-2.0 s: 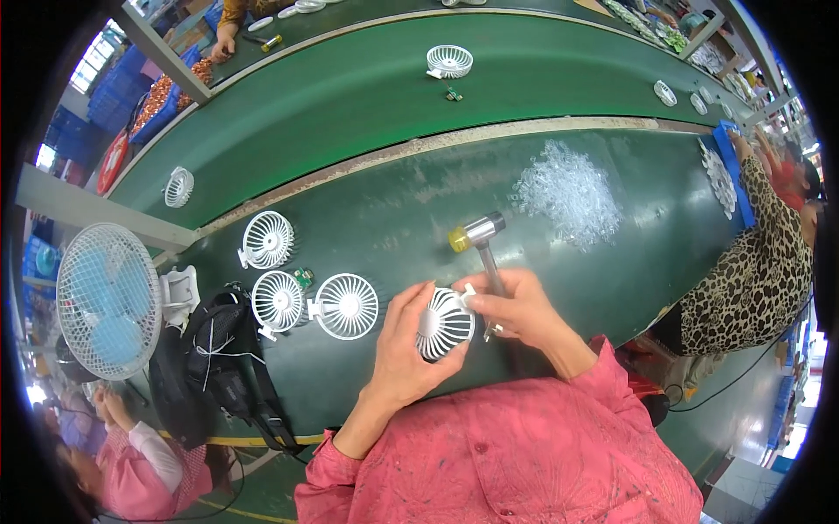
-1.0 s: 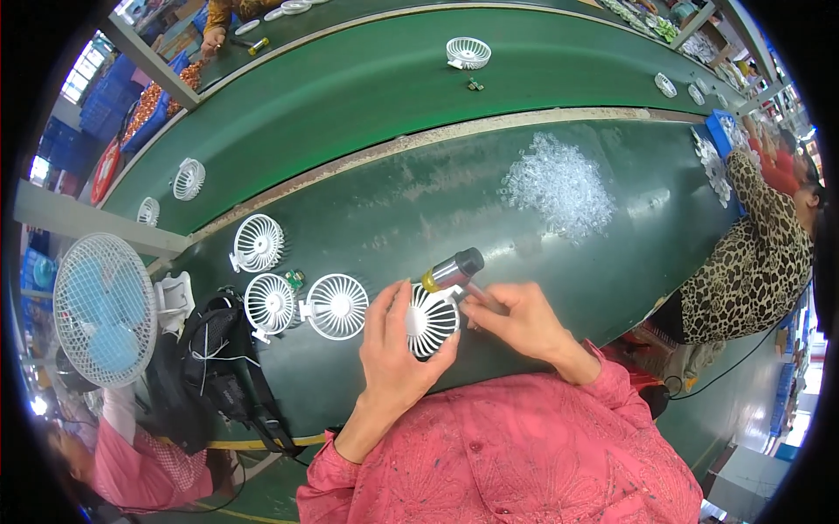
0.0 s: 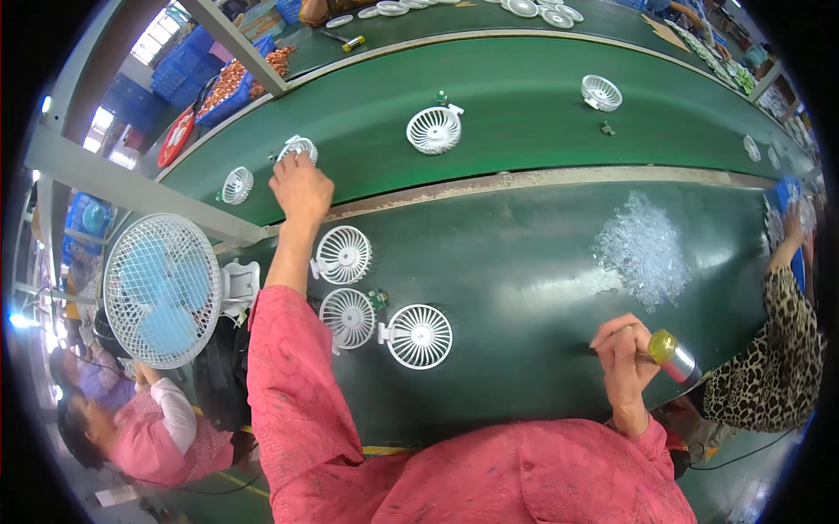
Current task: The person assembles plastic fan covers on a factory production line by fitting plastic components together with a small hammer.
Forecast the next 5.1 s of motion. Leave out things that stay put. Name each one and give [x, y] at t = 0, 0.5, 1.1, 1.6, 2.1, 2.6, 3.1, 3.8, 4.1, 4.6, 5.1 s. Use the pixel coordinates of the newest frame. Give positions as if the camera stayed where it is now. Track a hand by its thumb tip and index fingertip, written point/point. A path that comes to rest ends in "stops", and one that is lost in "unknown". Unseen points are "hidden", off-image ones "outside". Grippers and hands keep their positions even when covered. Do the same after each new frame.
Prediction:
small hammer with yellow and black head: [655, 356] [616, 328] [574, 303] [560, 291] [544, 286] [529, 328] [521, 345] [524, 368] [503, 378] [532, 308] [554, 345]
white plastic fan cover: [298, 153] [349, 165] [520, 389] [517, 365] [510, 358] [487, 333] [487, 329] [505, 334] [514, 335] [498, 352] [505, 348]
left hand: [315, 171]/[307, 157] [366, 148]/[353, 162] [474, 335]/[480, 312] [487, 356]/[502, 343] [502, 354]/[523, 352] [486, 341]/[500, 331] [488, 344]/[497, 329] [501, 349]/[509, 344] [498, 341]/[508, 358] [511, 375]/[513, 356] [512, 372]/[515, 353]
right hand: [623, 326]/[605, 354] [584, 310]/[581, 323] [554, 326]/[549, 321] [544, 312]/[531, 313] [521, 309]/[526, 309] [520, 346]/[514, 338] [529, 372]/[531, 355] [528, 378]/[529, 360] [522, 379]/[516, 363] [535, 327]/[549, 331] [563, 365]/[568, 343]

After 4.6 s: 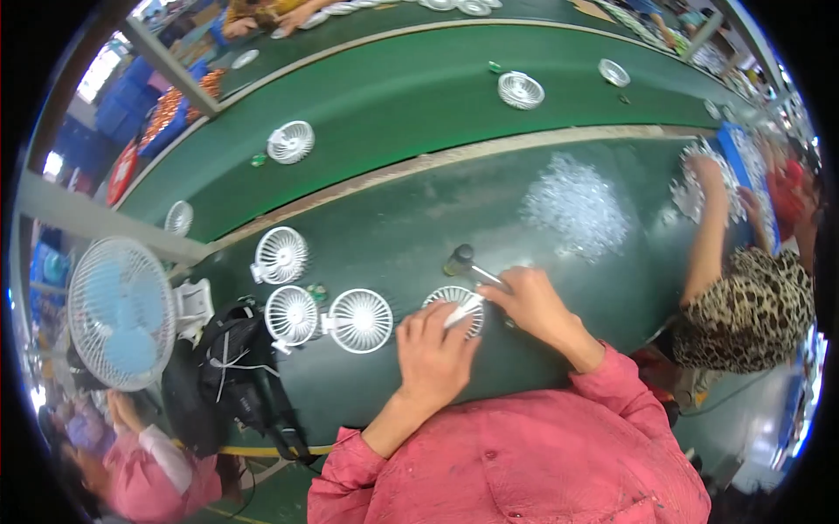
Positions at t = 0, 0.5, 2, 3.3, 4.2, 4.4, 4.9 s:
small hammer with yellow and black head: [482, 274] [509, 301] [559, 227] [528, 271] [539, 260] [527, 265] [518, 245]
white plastic fan cover: [452, 313] [458, 312] [462, 324] [494, 327] [391, 135] stops
white plastic fan cover: [178, 217] [178, 217] [178, 217] [178, 217] [178, 217] [290, 157] [431, 249]
left hand: [474, 341]/[471, 319] [475, 338]/[473, 317] [478, 396]/[470, 368] [497, 353]/[475, 299] [324, 181]/[307, 167] [299, 198]/[284, 194] [449, 310]/[446, 297]
right hand: [489, 291]/[504, 293] [523, 319]/[522, 296] [552, 247]/[548, 244] [515, 290]/[500, 304] [523, 284]/[519, 281] [518, 287]/[515, 292] [509, 262]/[509, 266]

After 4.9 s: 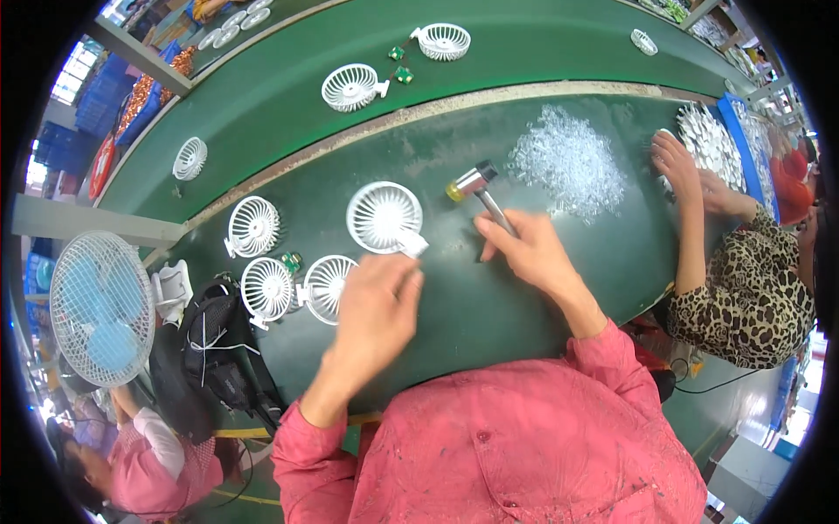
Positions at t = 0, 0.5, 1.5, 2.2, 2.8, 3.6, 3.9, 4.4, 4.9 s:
small hammer with yellow and black head: [493, 207] [473, 214] [458, 265] [469, 256] [462, 292] [482, 231] [509, 232] [511, 172] [503, 166]
white plastic fan cover: [384, 216] [446, 262] [421, 238] [395, 257] [376, 281] [413, 285] [412, 285] [418, 290] [409, 288]
left hand: [417, 281]/[413, 266] [430, 303]/[414, 286] [427, 266]/[442, 263] [431, 277]/[440, 273] [442, 268]/[457, 283] [450, 308]/[451, 284] [447, 306]/[446, 281] [439, 317]/[436, 294] [444, 306]/[426, 274]
right hand: [483, 226]/[483, 230] [473, 244]/[475, 238] [462, 306]/[456, 280] [480, 286]/[477, 271] [470, 299]/[462, 283] [484, 248]/[494, 238] [509, 256]/[505, 231] [508, 190]/[516, 189] [507, 185]/[512, 178]

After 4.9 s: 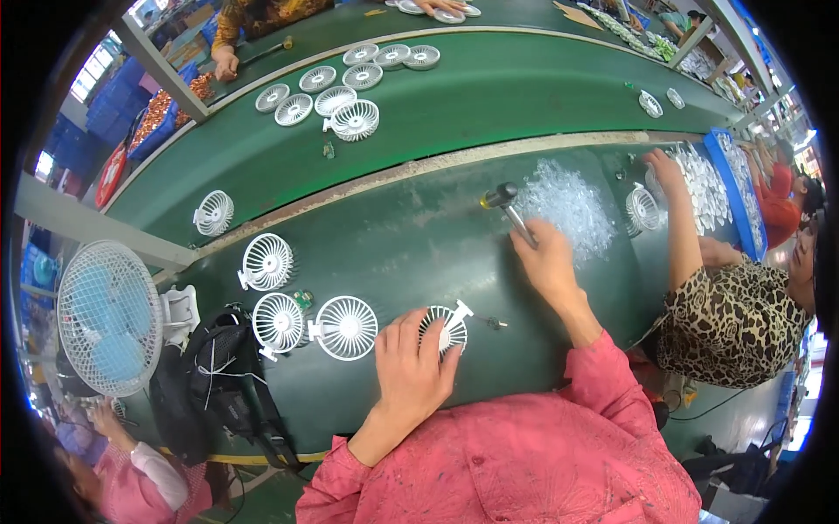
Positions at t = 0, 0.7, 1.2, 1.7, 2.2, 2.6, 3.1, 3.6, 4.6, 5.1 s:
small hammer with yellow and black head: [515, 219] [500, 274] [506, 276] [498, 302] [517, 277] [544, 260] [526, 266] [510, 264] [486, 322] [463, 347]
white plastic fan cover: [438, 333] [460, 342] [463, 343] [453, 338] [475, 331] [647, 197] stops
white plastic fan cover: [214, 212] [214, 212] [214, 212] [214, 212] [214, 212] [214, 212] [380, 184] [520, 300] [472, 275] [464, 276]
left hand: [455, 349]/[441, 319] [476, 363]/[458, 307] [478, 361]/[453, 304] [470, 352]/[439, 299] [470, 328]/[458, 298] [351, 186]/[341, 163] [390, 212]/[370, 214] [459, 304]/[456, 289] [443, 314]/[447, 304] [460, 334]/[448, 302]
right hand: [518, 236]/[523, 230] [492, 296]/[480, 308] [493, 302]/[478, 312] [485, 325]/[483, 327] [501, 300]/[500, 299] [521, 281]/[516, 269] [507, 285]/[499, 279] [497, 287]/[491, 294] [484, 343]/[484, 351] [484, 356]/[472, 327]

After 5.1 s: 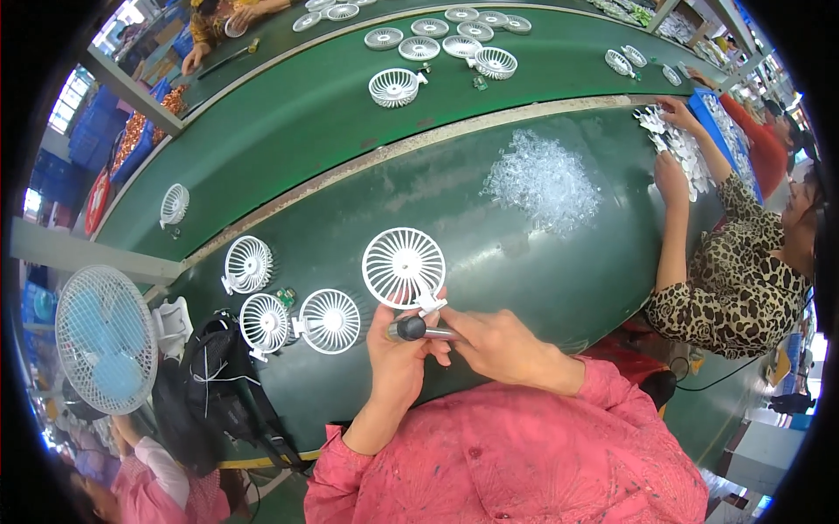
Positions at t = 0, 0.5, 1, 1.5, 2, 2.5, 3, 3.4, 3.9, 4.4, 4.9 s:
small hammer with yellow and black head: [434, 333] [438, 353] [430, 355] [433, 303] [433, 319] [427, 331] [467, 250] [466, 253] [488, 259] [502, 198] [501, 228]
white plastic fan cover: [402, 267] [412, 272] [431, 287] [390, 274] [393, 277] [414, 283] [418, 310] [421, 304] [418, 308] [417, 319] [418, 320]
left hand: [429, 320]/[417, 288] [418, 320]/[375, 285] [426, 337]/[367, 289] [398, 316]/[374, 285] [393, 315]/[364, 285] [412, 320]/[387, 291] [419, 337]/[408, 315] [434, 334]/[438, 312] [432, 339]/[434, 318] [425, 340]/[424, 324] [443, 335]/[415, 293]
right hand: [457, 340]/[441, 312] [453, 334]/[434, 308] [442, 345]/[425, 320] [432, 332]/[432, 289] [448, 326]/[440, 313] [440, 337]/[429, 321] [439, 288]/[445, 288] [469, 274]/[481, 268] [498, 276]/[503, 273] [502, 214]/[509, 212] [493, 257]/[494, 253]

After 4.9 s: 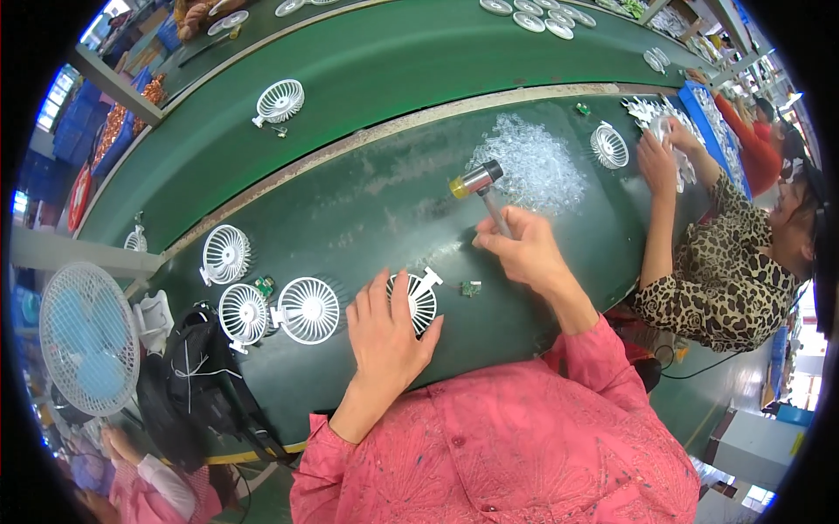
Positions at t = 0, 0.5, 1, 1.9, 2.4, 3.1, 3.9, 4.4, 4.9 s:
small hammer with yellow and black head: [493, 208] [469, 239] [470, 243] [480, 229] [467, 250] [478, 215] [453, 219] [437, 277] [426, 307]
white plastic fan cover: [408, 304] [426, 313] [431, 317] [339, 212] [314, 111] stops
white plastic fan cover: [135, 242] [135, 242] [135, 242] [135, 242] [166, 212] [320, 211] [362, 271] [386, 254] [397, 237]
left hand: [435, 319]/[405, 275] [444, 336]/[422, 282] [448, 334]/[422, 280] [361, 228]/[333, 205] [211, 205]/[184, 193] [335, 259]/[318, 220] [389, 285]/[406, 278] [391, 288]/[394, 273] [404, 302]/[390, 267]
right hand: [484, 238]/[485, 234] [462, 263]/[452, 272] [460, 266]/[448, 281] [459, 255]/[457, 250] [458, 274]/[457, 279] [458, 238]/[449, 237] [430, 251]/[434, 248] [432, 305]/[430, 308] [434, 319]/[422, 295]

